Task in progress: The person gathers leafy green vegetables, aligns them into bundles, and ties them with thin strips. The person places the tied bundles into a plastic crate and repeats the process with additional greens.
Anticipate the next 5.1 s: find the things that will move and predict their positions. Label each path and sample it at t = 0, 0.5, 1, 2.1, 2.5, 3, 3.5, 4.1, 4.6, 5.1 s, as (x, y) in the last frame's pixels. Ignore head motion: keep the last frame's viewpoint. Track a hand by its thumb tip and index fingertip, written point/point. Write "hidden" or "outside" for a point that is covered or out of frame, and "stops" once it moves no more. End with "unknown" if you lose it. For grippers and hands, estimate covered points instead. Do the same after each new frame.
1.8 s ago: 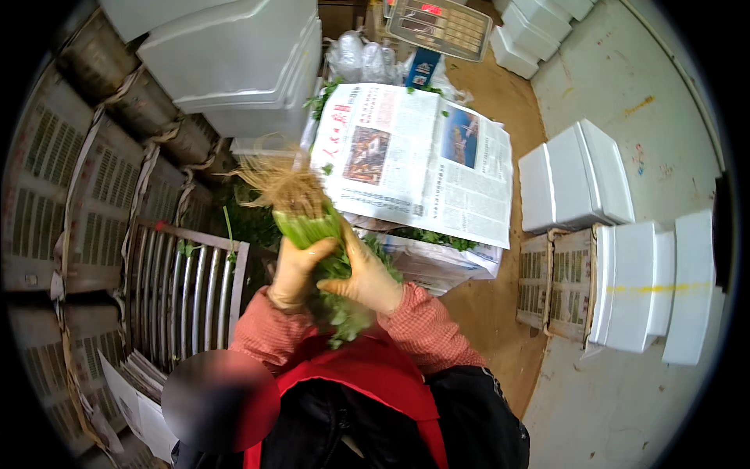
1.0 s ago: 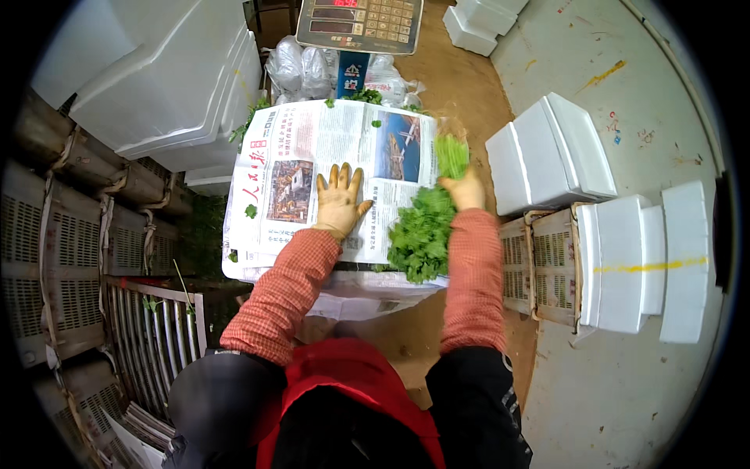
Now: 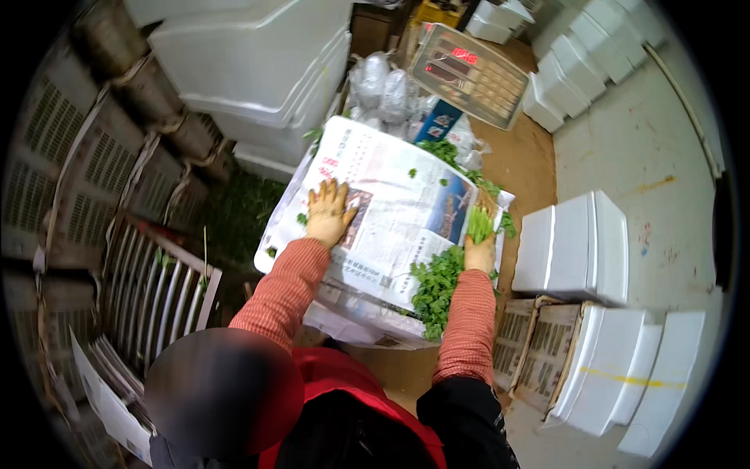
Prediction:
bundle of cilantro with roots: (459, 258) (474, 268) hidden hidden hidden hidden hidden hidden hidden hidden
loose cilantro stalks: hidden hidden (216, 429) (227, 425) (205, 465) (141, 244) hidden hidden hidden hidden
small bunch of cilantro: hidden hidden (236, 433) (236, 433) (236, 433) (236, 433) (238, 421) (254, 451) (256, 448) (255, 437)
left hand: (351, 209)/(342, 185) (260, 337)/(254, 324) (258, 392)/(254, 384) (278, 439)/(278, 436) (289, 444)/(287, 442) (249, 434)/(249, 432) (236, 422)/(243, 425) (261, 445)/(259, 442) (263, 440)/(264, 438) (268, 440)/(268, 435)
right hand: (467, 237)/(494, 233) (493, 220)/(507, 210) (234, 317)/(220, 309) (227, 407)/(230, 406) (191, 430)/(195, 432) (171, 194)/(179, 176) (247, 382)/(245, 377) (240, 413)/(234, 407) (247, 452)/(251, 445) (244, 432)/(245, 431)

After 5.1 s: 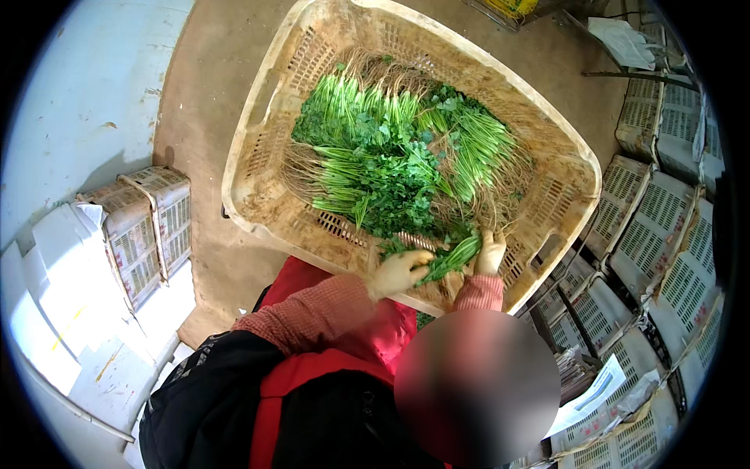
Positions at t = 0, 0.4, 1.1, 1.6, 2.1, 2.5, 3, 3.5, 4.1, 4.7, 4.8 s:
small bunch of cilantro: (455, 256) (426, 206) hidden hidden hidden hidden hidden hidden hidden hidden hidden
large bunch of cilantro with roots: (357, 185) (357, 185) (356, 177) (359, 173) (359, 172) (372, 174) (376, 174) (381, 173) (402, 208) (410, 209) (409, 211)
left hand: (426, 270)/(428, 258) (329, 225)/(334, 207) (270, 182)/(268, 167) (270, 185)/(267, 170) (269, 186)/(267, 170) (271, 187)/(268, 171) (270, 187)/(267, 171) (267, 187)/(266, 172) (282, 184)/(278, 168) (346, 193)/(341, 190) (342, 180)/(340, 172)
right hand: (482, 227)/(484, 218) (453, 190)/(446, 185) (341, 177)/(341, 165) (306, 186)/(315, 156) (307, 175)/(312, 172) (315, 180)/(315, 169) (309, 179)/(309, 165) (310, 179)/(313, 177) (358, 245)/(351, 222) (372, 243)/(362, 225) (371, 250)/(360, 231)

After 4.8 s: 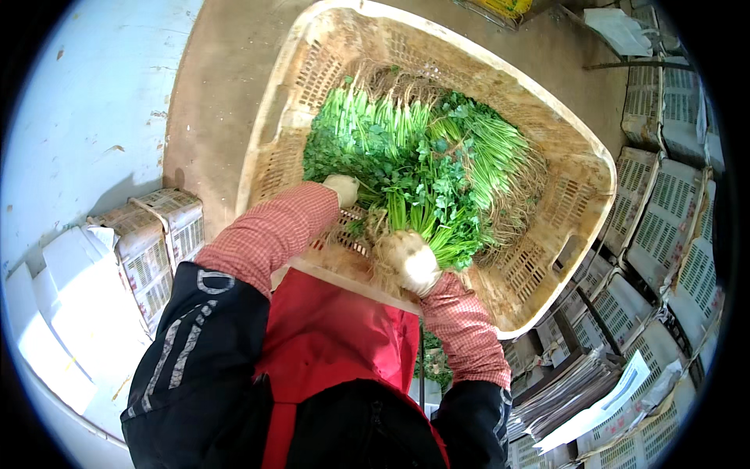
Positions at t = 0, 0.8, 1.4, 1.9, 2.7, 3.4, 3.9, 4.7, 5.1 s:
large bunch of cilantro with roots: (428, 223) (399, 223) (427, 186) (480, 328) (510, 412) (497, 387) (492, 406) (513, 399) (513, 399)
single cilantro sprig: hidden hidden hidden hidden hidden hidden hidden (429, 444) (448, 452)
left hand: (357, 195)/(354, 188) (351, 214)/(353, 209) (366, 195)/(368, 188) (455, 363)/(453, 348) (522, 463)/(516, 451) (535, 440)/(549, 428) (533, 456)/(544, 452) (475, 457)/(479, 457) (464, 467)/(466, 465)
right hand: (393, 265)/(380, 246) (380, 247)/(379, 233) (407, 278)/(418, 259) outside outside (527, 441)/(529, 428) (441, 459)/(443, 456) (423, 450)/(424, 445) (449, 453)/(451, 453)

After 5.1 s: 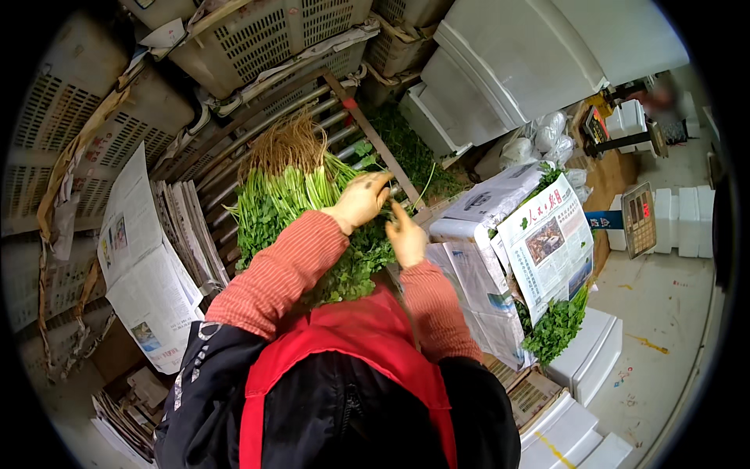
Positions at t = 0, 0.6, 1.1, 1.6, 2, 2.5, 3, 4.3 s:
single cilantro sprig: (389, 229) (483, 196) hidden hidden hidden hidden hidden hidden
bundle of cilantro with roots: hidden hidden hidden (350, 187) (350, 186) (353, 181) (358, 171) (342, 184)
left hand: (385, 193)/(387, 176) (352, 217)/(351, 202) (316, 229)/(303, 229) (342, 175)/(330, 165) (342, 176)/(333, 162) (337, 164)/(329, 160) (321, 166)/(310, 164) (338, 222)/(334, 209)
right hand: (390, 223)/(395, 209) (504, 197)/(510, 181) (323, 165)/(330, 147) (337, 153)/(338, 144) (327, 152)/(334, 145) (343, 146)/(341, 144) (350, 127)/(349, 129) (321, 153)/(319, 149)

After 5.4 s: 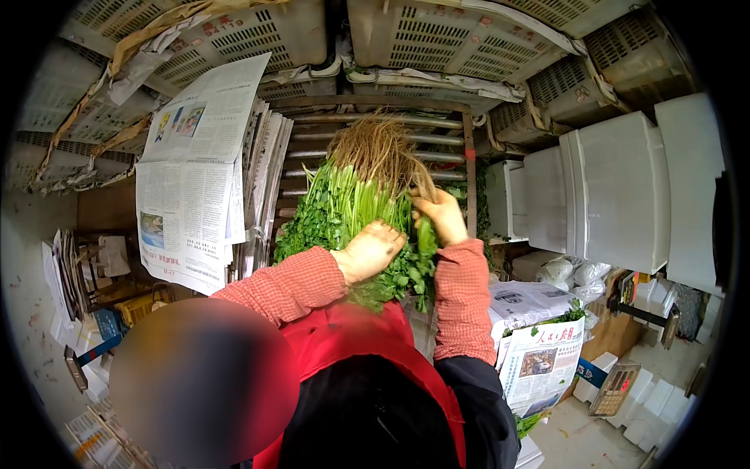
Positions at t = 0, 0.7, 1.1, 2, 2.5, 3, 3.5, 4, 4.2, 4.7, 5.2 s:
bundle of cilantro with roots: (422, 237) (403, 239) (412, 238) (404, 227) (406, 231) (399, 222) (398, 220) (412, 230) (414, 234) (412, 239) (402, 231)
left hand: (394, 249)/(399, 239) (380, 225)/(386, 206) (377, 226)/(382, 208) (386, 202)/(380, 198) (390, 206)/(387, 205) (385, 195)/(370, 180) (385, 194)/(379, 182) (390, 195)/(383, 185) (409, 206)/(405, 200) (393, 196)/(391, 188) (393, 197)/(393, 181)
right hand: (419, 199)/(416, 194) (399, 204)/(401, 200) (419, 203)/(414, 196) (410, 184)/(412, 180) (409, 187)/(409, 184) (407, 178)/(406, 174) (387, 173)/(391, 164) (430, 194)/(427, 188) (427, 195)/(424, 186) (428, 197)/(426, 195) (399, 184)/(403, 178)

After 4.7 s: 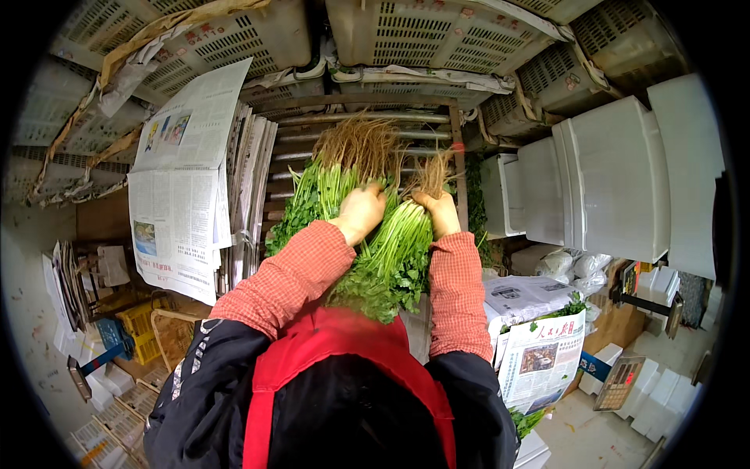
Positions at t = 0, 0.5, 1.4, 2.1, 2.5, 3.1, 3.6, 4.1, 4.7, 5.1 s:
bundle of cilantro with roots: (401, 237) (393, 230) (395, 236) (404, 252) (399, 240) (394, 239) (390, 242) (399, 253) (440, 273) (519, 272)
left hand: (380, 194)/(378, 186) (381, 195)/(381, 180) (384, 202)/(383, 195) (399, 210)/(398, 199) (388, 197)/(382, 191) (385, 202)/(382, 191) (380, 203)/(383, 175) (394, 193)/(400, 179) (366, 209)/(364, 209) (366, 219)/(368, 214)
right hand: (415, 194)/(415, 192) (387, 182)/(392, 176) (389, 194)/(391, 185) (428, 224)/(426, 216) (415, 200)/(415, 194) (402, 198)/(402, 192) (392, 197)/(394, 192) (421, 221)/(422, 217) (497, 269)/(503, 256) (578, 279)/(580, 275)

